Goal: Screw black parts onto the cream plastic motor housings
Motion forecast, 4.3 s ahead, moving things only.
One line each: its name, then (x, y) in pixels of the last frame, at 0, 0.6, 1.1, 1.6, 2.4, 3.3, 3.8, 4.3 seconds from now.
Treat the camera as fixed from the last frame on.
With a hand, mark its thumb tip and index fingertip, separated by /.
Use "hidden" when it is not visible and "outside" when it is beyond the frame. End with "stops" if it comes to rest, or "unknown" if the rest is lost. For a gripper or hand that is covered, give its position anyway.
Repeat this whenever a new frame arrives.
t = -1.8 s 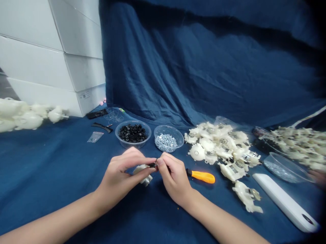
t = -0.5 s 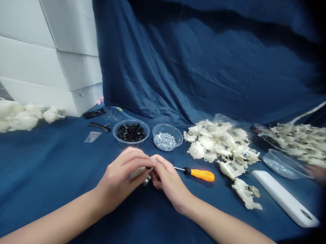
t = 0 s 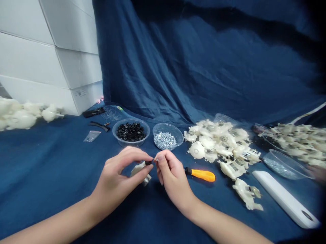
right hand: (158, 156)/(155, 164) (156, 162)/(154, 161) (159, 165)/(154, 166) (158, 165)/(154, 168) (153, 165)/(154, 166) stops

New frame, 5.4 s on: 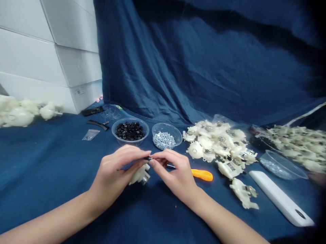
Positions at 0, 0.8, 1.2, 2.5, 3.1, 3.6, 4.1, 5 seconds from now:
orange-handled screwdriver: (195, 174) (195, 174) (195, 174) (192, 173) (177, 142) (171, 153) (170, 154) (164, 154)
small black plastic part: (148, 158) (150, 161) (150, 163) (139, 144) (122, 128) (118, 126) stops
left hand: (143, 164)/(151, 155) (144, 164)/(154, 158) (144, 166)/(153, 161) (142, 149)/(143, 141) (122, 130)/(124, 121) (123, 129)/(123, 119) (123, 130)/(124, 119) (121, 129)/(120, 118)
right hand: (153, 162)/(150, 160) (152, 162)/(150, 165) (153, 161)/(156, 172) (189, 177)/(187, 160) (184, 147)/(181, 139) (178, 160)/(177, 151) (178, 161)/(178, 152) (169, 160)/(172, 154)

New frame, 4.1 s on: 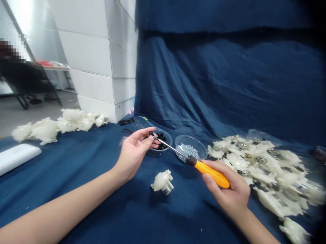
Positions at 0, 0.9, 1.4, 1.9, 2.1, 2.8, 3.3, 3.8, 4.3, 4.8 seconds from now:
orange-handled screwdriver: (197, 164) (190, 163) (188, 163) (190, 168) (192, 163) stops
left hand: (155, 137)/(156, 128) (153, 136)/(153, 128) (155, 138)/(156, 131) (156, 139)/(158, 132) (157, 140)/(158, 132) (156, 140)/(157, 132) (158, 141)/(157, 133) stops
right hand: (205, 174)/(204, 164) (194, 171)/(198, 166) (191, 171)/(192, 167) (192, 176)/(190, 170) (193, 168)/(193, 165) (192, 168)/(190, 169) (193, 167)/(191, 169) (193, 170)/(190, 167) (194, 167)/(190, 168) (195, 164)/(192, 169)

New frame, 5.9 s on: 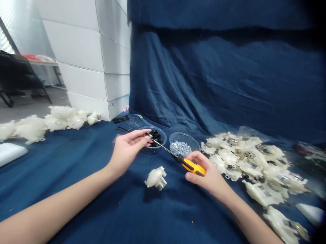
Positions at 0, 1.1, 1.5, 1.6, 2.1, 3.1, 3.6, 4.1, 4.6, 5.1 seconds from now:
orange-handled screwdriver: (183, 161) (184, 164) (186, 164) (187, 164) (194, 167) (203, 161) (201, 159) (195, 159) (186, 166) (185, 165)
cream plastic motor housing: (155, 178) (155, 178) (155, 178) (155, 178) (155, 178) (159, 175) (159, 168) (162, 172) (156, 177) (159, 182)
small black plastic part: (148, 134) (150, 136) (153, 135) (154, 138) (165, 146) (187, 162) (186, 162) (184, 165) (176, 172) (175, 173)
left hand: (151, 138)/(151, 131) (152, 140)/(153, 131) (154, 144)/(154, 127) (154, 144)/(154, 128) (167, 158)/(163, 152) (170, 179)/(170, 160) (166, 153)/(177, 163) (165, 157)/(177, 177) (167, 158)/(171, 177) (169, 162)/(170, 173)
right hand: (185, 169)/(187, 163) (183, 169)/(182, 163) (185, 168)/(183, 163) (185, 167)/(183, 163) (179, 173)/(182, 169) (190, 160)/(185, 159) (190, 158)/(186, 158) (186, 162)/(182, 160) (177, 172)/(174, 172) (175, 171)/(174, 172)

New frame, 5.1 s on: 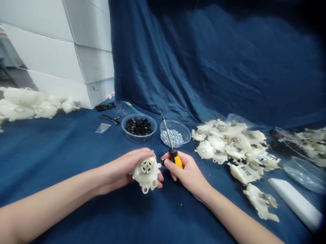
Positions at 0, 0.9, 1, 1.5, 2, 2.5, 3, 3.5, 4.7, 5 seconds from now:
orange-handled screwdriver: (174, 154) (174, 158) (175, 159) (174, 161) (172, 164) (187, 153) (190, 162) stops
cream plastic motor housing: (147, 172) (150, 175) (153, 177) (154, 177) (153, 178) (149, 157) stops
small black plastic part: (164, 162) (162, 165) (162, 165) (162, 162) (159, 163) (148, 145) stops
left hand: (157, 152)/(157, 163) (159, 157)/(160, 159) (162, 161)/(161, 158) (164, 165)/(163, 165) (170, 168)/(163, 169) (154, 148)/(149, 147) (154, 146)/(150, 146) stops
right hand: (163, 161)/(162, 161) (163, 167)/(163, 164) (163, 167)/(163, 162) (164, 167)/(164, 163) (162, 168)/(161, 163) (186, 159)/(179, 147) (191, 166)/(186, 154) (192, 166)/(187, 155) (192, 168)/(187, 157) (191, 169)/(189, 161)

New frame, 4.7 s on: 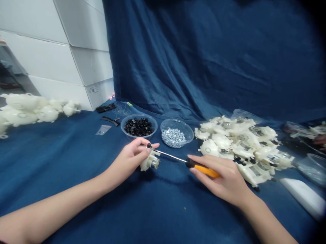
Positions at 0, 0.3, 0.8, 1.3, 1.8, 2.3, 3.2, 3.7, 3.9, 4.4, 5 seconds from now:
cream plastic motor housing: (150, 160) (150, 160) (150, 160) (151, 163) (153, 163) (151, 166) (149, 168) (151, 161) stops
small black plastic part: (149, 146) (149, 146) (149, 146) (149, 148) (149, 150) (150, 153) (151, 152) (153, 146) stops
left hand: (153, 148)/(150, 147) (154, 148)/(152, 146) (152, 146)/(159, 148) (152, 147)/(162, 151) (158, 160)/(159, 145) (159, 167)/(160, 143) (155, 152)/(156, 149) (155, 148)/(156, 148) (156, 149)/(157, 150) (153, 148)/(152, 151) (155, 150)/(153, 150)
right hand: (195, 170)/(189, 158) (194, 170)/(191, 162) (196, 169)/(190, 158) (192, 172)/(191, 166) (192, 174)/(191, 164) (195, 173)/(190, 163) (199, 167)/(194, 159) (195, 168)/(190, 158) (195, 166)/(190, 157) (194, 169)/(190, 158) (194, 169)/(194, 160)

